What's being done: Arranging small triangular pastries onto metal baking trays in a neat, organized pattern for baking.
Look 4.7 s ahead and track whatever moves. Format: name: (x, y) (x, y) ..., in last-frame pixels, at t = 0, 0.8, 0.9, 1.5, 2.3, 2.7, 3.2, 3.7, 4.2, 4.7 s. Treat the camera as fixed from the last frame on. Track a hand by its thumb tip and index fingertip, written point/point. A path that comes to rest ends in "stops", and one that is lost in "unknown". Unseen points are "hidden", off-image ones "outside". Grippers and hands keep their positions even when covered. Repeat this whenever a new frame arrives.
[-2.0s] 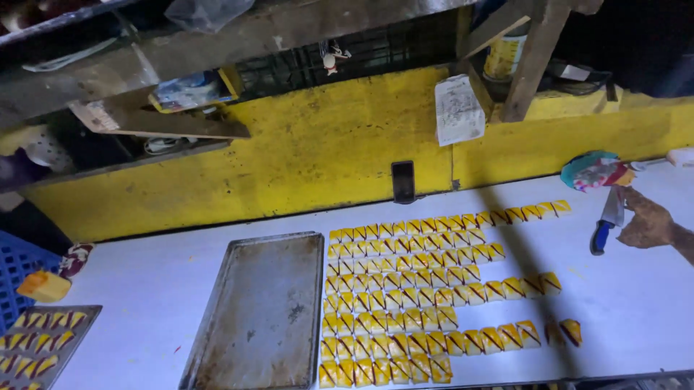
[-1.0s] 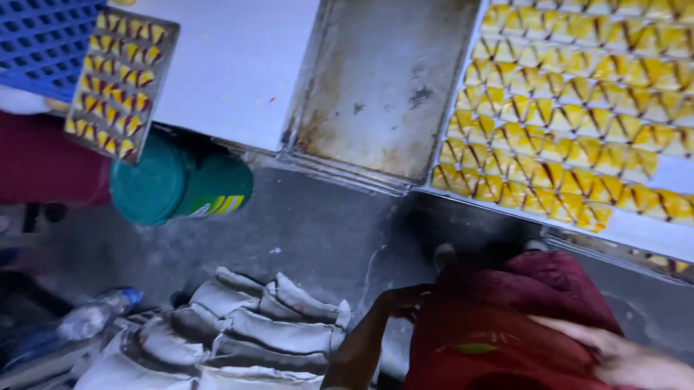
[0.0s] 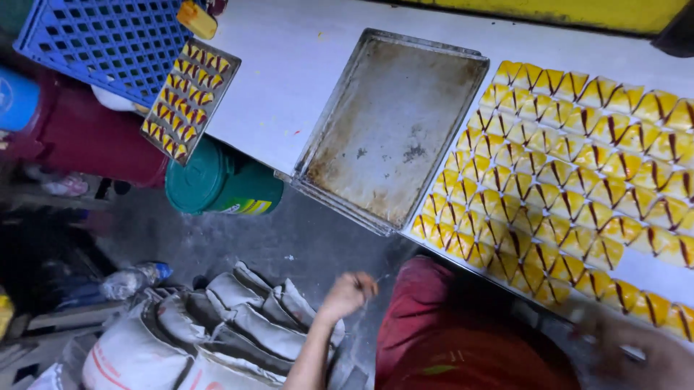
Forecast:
metal baking tray: (393, 128) (376, 127) (378, 125) (387, 127) stops
bunch of yellow triangular pastries: (528, 77) (528, 77) (528, 77) (538, 77) (517, 75) (400, 70) (377, 56) (376, 55) (395, 62) (415, 70)
left hand: (369, 292)/(371, 294) (328, 101)/(320, 99) (330, 99)/(316, 90) (515, 86)/(525, 55) (495, 81)/(507, 59) (386, 67)/(389, 48) (360, 50)/(368, 42) (354, 43)/(362, 37) (380, 49)/(386, 43) (398, 55)/(405, 39)

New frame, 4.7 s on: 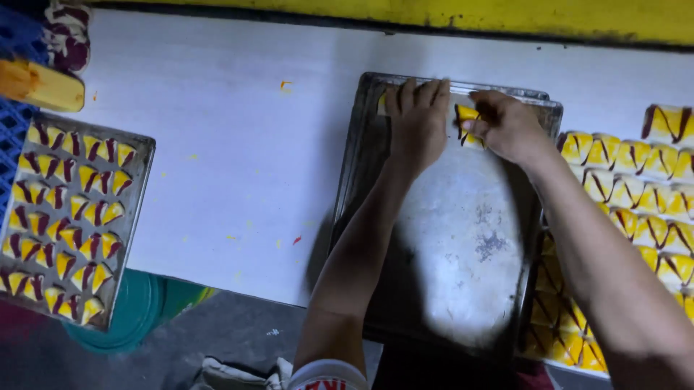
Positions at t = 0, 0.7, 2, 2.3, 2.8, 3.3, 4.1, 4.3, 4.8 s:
bunch of yellow triangular pastries: (461, 121) (481, 110) (449, 111) stops
bunch of yellow triangular pastries: (605, 153) (605, 153) (643, 152) (635, 148) (613, 141) (416, 152) (428, 136) (463, 144) (494, 165)
left hand: (441, 108)/(451, 84) (481, 105)/(485, 91) (641, 151)/(653, 133) (634, 153)/(655, 124) (630, 143)/(636, 123) (401, 143)/(398, 135) (422, 152)/(420, 132) (429, 148)/(427, 134) (488, 196)/(478, 165)
right hand: (461, 126)/(473, 96) (512, 110)/(526, 57) (653, 149)/(659, 135) (661, 147)/(655, 134) (613, 160)/(626, 131) (414, 156)/(416, 139) (421, 153)/(424, 128) (459, 159)/(454, 138) (518, 148)/(513, 132)

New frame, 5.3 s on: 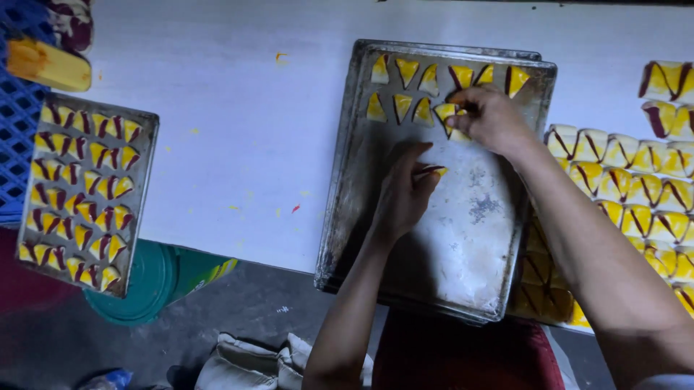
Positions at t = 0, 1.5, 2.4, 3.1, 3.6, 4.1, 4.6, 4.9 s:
bunch of pale yellow triangular pastries: (592, 146) (592, 146) (592, 146) (611, 157) (575, 142) (581, 141) (405, 152) (393, 143)
left hand: (439, 176)/(433, 145) (540, 202)/(532, 196) (660, 121)/(655, 114) (621, 157)/(642, 137) (573, 130)/(571, 116) (568, 138)/(590, 117) (384, 155)/(384, 141) (365, 149)/(357, 122)
right hand: (448, 128)/(449, 103) outside outside (652, 149)/(652, 138) (603, 155)/(600, 128) (587, 156)/(593, 135) (396, 157)/(403, 141) (385, 160)/(389, 142)

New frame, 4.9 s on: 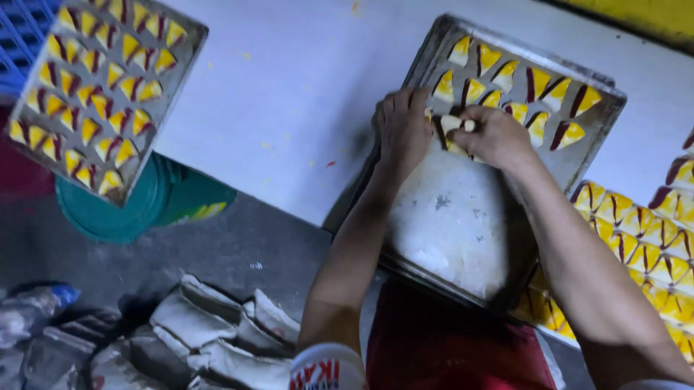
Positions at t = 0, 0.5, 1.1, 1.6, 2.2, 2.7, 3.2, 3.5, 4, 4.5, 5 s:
bunch of pale yellow triangular pastries: (450, 130) (480, 131) (513, 164) (483, 152) stops
bunch of yellow triangular pastries: (615, 208) (615, 208) (615, 208) (615, 208) (640, 220) (609, 210) (505, 204) (423, 156) (457, 180) (491, 198) (513, 207)
left hand: (429, 127)/(431, 97) (470, 141)/(473, 127) (511, 157)/(520, 148) (580, 158)/(567, 156) (648, 233)/(665, 214) (628, 207)/(634, 190) (502, 199)/(499, 184) (415, 158)/(410, 138) (447, 164)/(451, 157) (495, 196)/(501, 185) (514, 209)/(523, 191)
right hand: (447, 142)/(453, 127) (479, 148)/(487, 124) (528, 170)/(552, 127) (572, 184)/(577, 170) (669, 224)/(678, 217) (628, 221)/(637, 197) (518, 205)/(520, 192) (426, 171)/(433, 156) (454, 184)/(464, 159) (495, 210)/(510, 167) (532, 221)/(548, 191)

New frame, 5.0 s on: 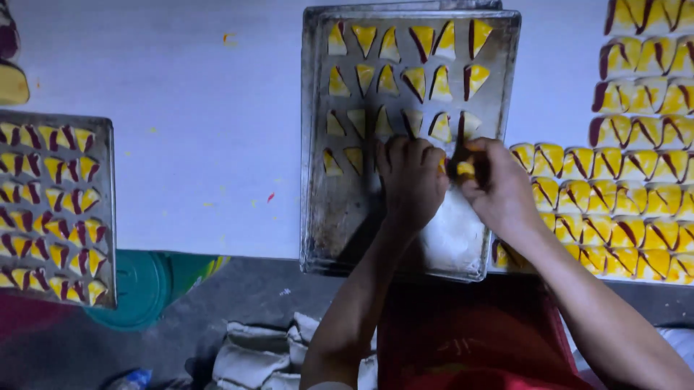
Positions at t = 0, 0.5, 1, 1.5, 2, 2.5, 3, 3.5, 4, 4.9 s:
bunch of yellow triangular pastries: (450, 167) (398, 164) stops
bunch of yellow triangular pastries: (550, 161) (550, 161) (550, 161) (540, 160) (422, 215) (350, 197) (385, 202) (417, 199) (425, 207) (393, 199)
bunch of yellow triangular pastries: (555, 196) (555, 196) (555, 196) (555, 196) (555, 196) (555, 196) (555, 196) (555, 196) (555, 196) (577, 202)
left hand: (443, 173)/(440, 154) (571, 164)/(586, 142) (563, 148)/(581, 131) (536, 154)/(551, 135) (403, 223)/(402, 205) (327, 205)/(323, 186) (366, 209)/(365, 193) (398, 210)/(404, 195) (420, 218)/(423, 202) (575, 212)/(591, 194)
right hand: (463, 180)/(467, 143) (609, 171)/(611, 159) (610, 145)/(598, 138) (568, 171)/(573, 146) (422, 227)/(422, 208) (345, 212)/(346, 192) (383, 216)/(383, 190) (416, 223)/(425, 176) (450, 218)/(454, 198) (595, 195)/(599, 179)

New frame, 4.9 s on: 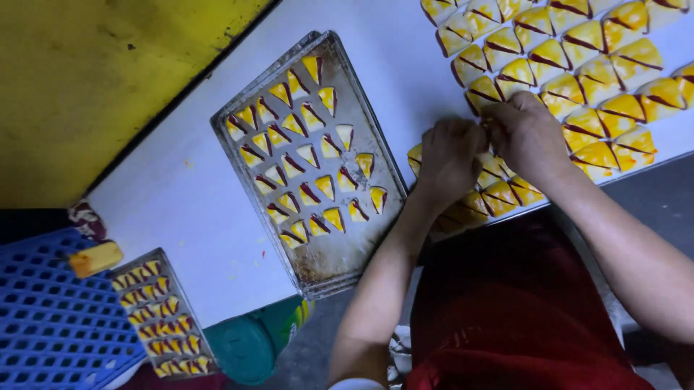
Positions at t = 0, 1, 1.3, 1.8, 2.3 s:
bunch of yellow triangular pastries: (484, 141) (361, 237) (309, 260) (325, 251) (354, 253)
left hand: (474, 155)/(476, 134) (336, 254)/(327, 237) (298, 276)/(290, 267) (310, 266)/(306, 258) (336, 265)/(333, 255)
right hand: (492, 128)/(485, 113) (356, 252)/(355, 233) (304, 279)/(306, 264) (319, 269)/(320, 249) (351, 278)/(335, 242)

